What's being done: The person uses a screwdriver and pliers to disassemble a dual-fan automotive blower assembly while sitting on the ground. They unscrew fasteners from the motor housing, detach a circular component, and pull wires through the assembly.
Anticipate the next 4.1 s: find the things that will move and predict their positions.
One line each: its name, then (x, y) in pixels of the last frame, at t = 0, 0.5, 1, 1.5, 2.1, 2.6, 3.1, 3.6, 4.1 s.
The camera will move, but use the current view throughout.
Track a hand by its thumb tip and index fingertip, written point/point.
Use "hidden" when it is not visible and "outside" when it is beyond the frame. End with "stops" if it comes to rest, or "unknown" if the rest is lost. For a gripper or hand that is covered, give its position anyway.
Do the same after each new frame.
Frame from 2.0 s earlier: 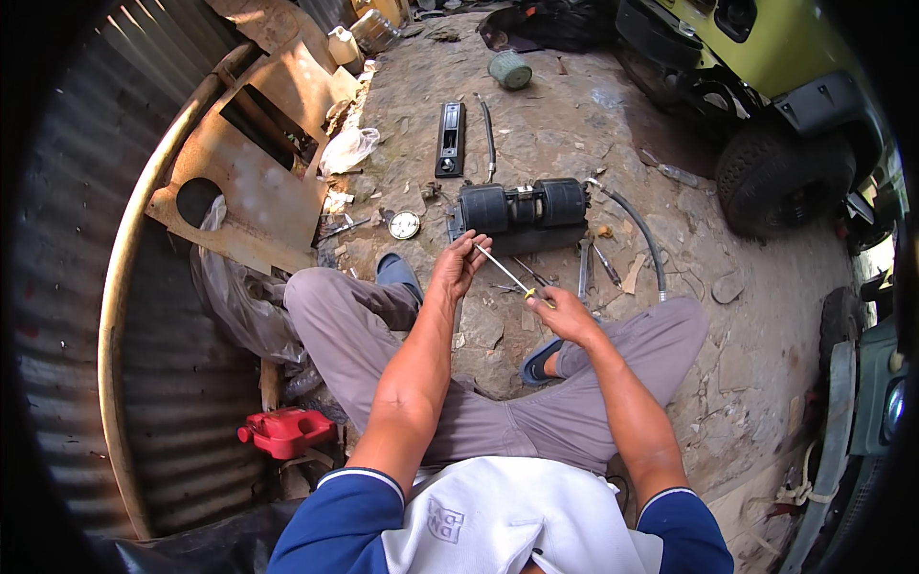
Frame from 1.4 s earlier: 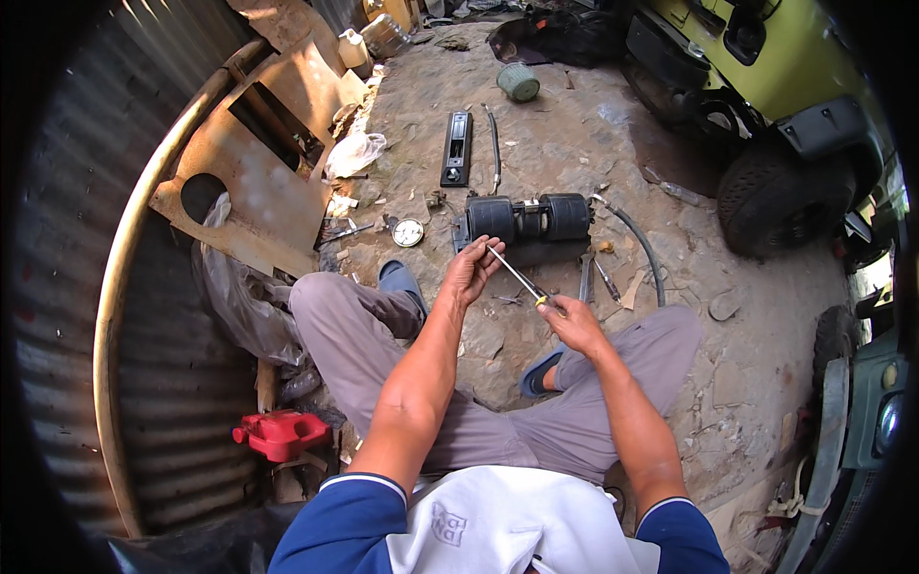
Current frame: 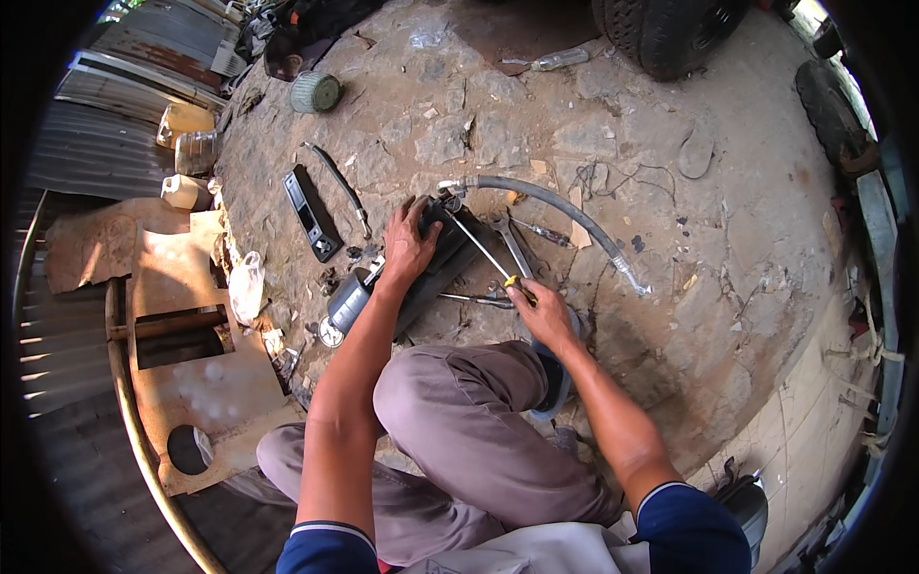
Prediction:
long screwdriver with yellow and grey handle: (503, 271) (497, 268) (495, 269) (494, 270) (495, 268) (492, 262) (498, 260) (473, 269) (485, 265)
left hand: (437, 226)/(425, 201) (440, 225)/(430, 199) (440, 226)/(430, 200) (441, 224)/(429, 199) (443, 224)/(431, 199) (446, 225)/(436, 198) (447, 223)/(438, 196) (431, 215)/(421, 202) (429, 207)/(422, 205)
right hand: (512, 290)/(517, 283) (504, 286)/(509, 280) (503, 286)/(508, 281) (504, 286)/(508, 282) (502, 285)/(519, 279) (502, 271)/(508, 278) (502, 264)/(507, 272) (492, 271)/(485, 276) (491, 298)/(504, 275)

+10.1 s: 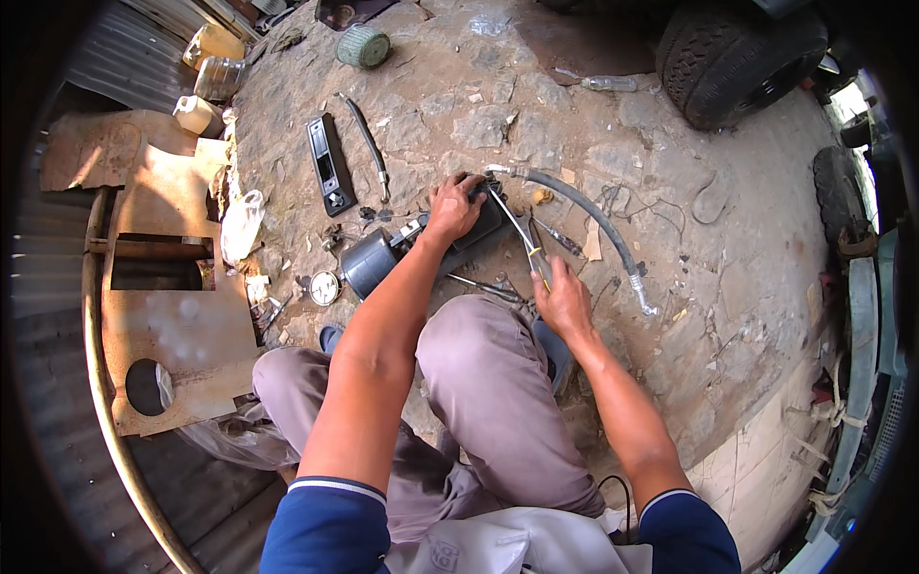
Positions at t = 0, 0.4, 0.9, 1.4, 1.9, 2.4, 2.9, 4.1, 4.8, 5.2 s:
long screwdriver with yellow and grey handle: (530, 247) (527, 245) (531, 248) (528, 248) (531, 244) (572, 231) (635, 213) (452, 347) (438, 352) (429, 345)
left hand: (483, 200)/(480, 181) (480, 194)/(477, 176) (483, 196)/(480, 179) (485, 195)/(481, 177) (485, 196)/(481, 178) (320, 240)/(314, 229) (271, 338)/(265, 318) (302, 303)/(298, 300) (357, 271)/(357, 265) (346, 273)/(347, 269)
right hand: (536, 271)/(550, 259) (537, 259)/(533, 271) (539, 261)/(537, 269) (534, 262)/(537, 268) (539, 263)/(548, 258) (592, 318)/(595, 311) (631, 247)/(646, 225) (470, 352)/(475, 331) (451, 357)/(457, 345) (445, 343)/(448, 336)

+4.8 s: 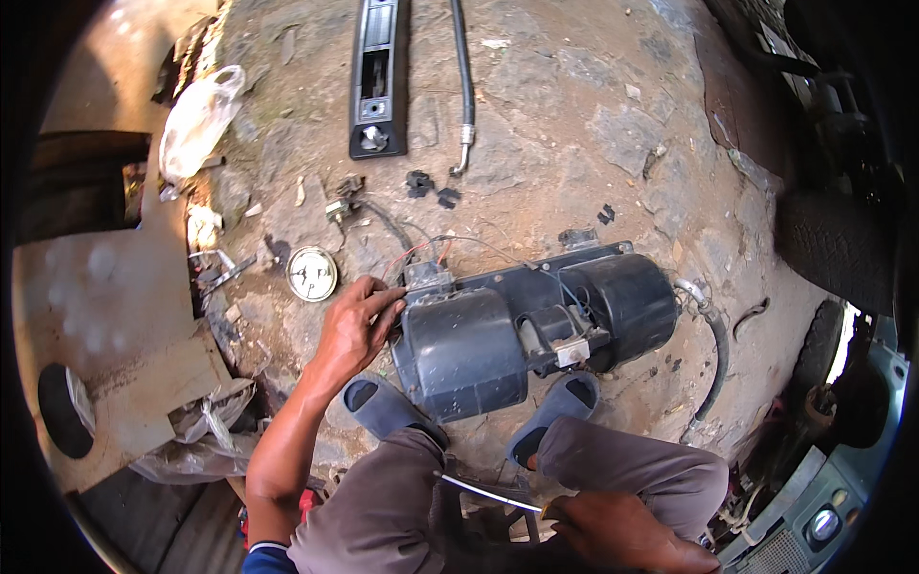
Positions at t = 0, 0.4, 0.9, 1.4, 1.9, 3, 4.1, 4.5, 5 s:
long screwdriver with yellow and grey handle: (534, 509) (530, 507) (525, 502) (522, 497) (523, 497) (525, 495) stops
left hand: (396, 307)/(397, 292) (377, 305)/(377, 295) (318, 261)/(315, 259) (329, 252)/(323, 247) (283, 268)/(284, 267) (283, 273)/(289, 264) (314, 282)/(310, 282) (332, 264)/(326, 263) (307, 286)/(311, 284)
right hand: (560, 531)/(562, 509) (568, 527)/(566, 510) (546, 525)/(553, 509) (538, 520)/(551, 507) (541, 520)/(551, 504) (542, 517)/(549, 498) (541, 516)/(548, 496) stops

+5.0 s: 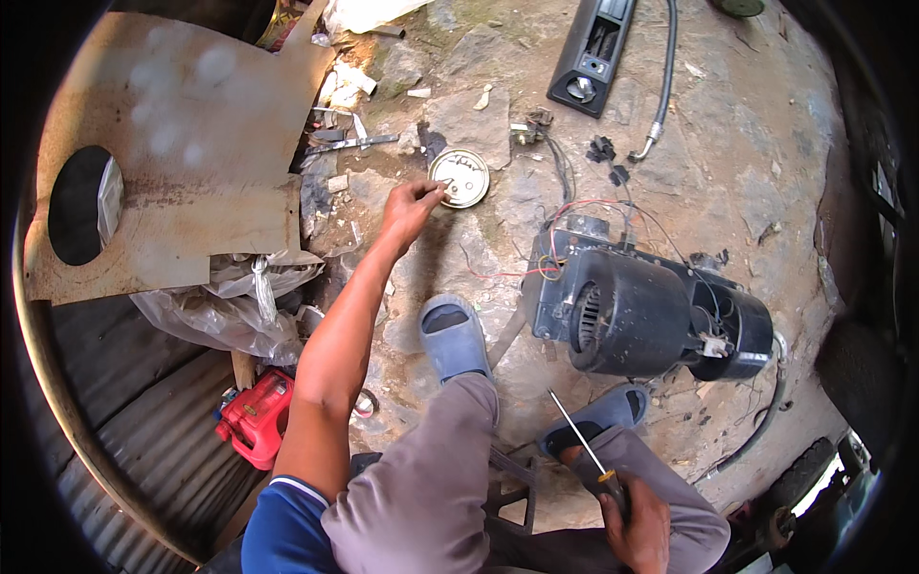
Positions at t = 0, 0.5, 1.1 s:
long screwdriver with yellow and grey handle: (602, 469) (586, 480) (650, 526)
left hand: (443, 192)/(444, 192) (385, 239)/(385, 253) (565, 411)/(575, 401)
right hand: (605, 495)/(618, 475) (598, 507)/(615, 490) (637, 551)/(663, 529)

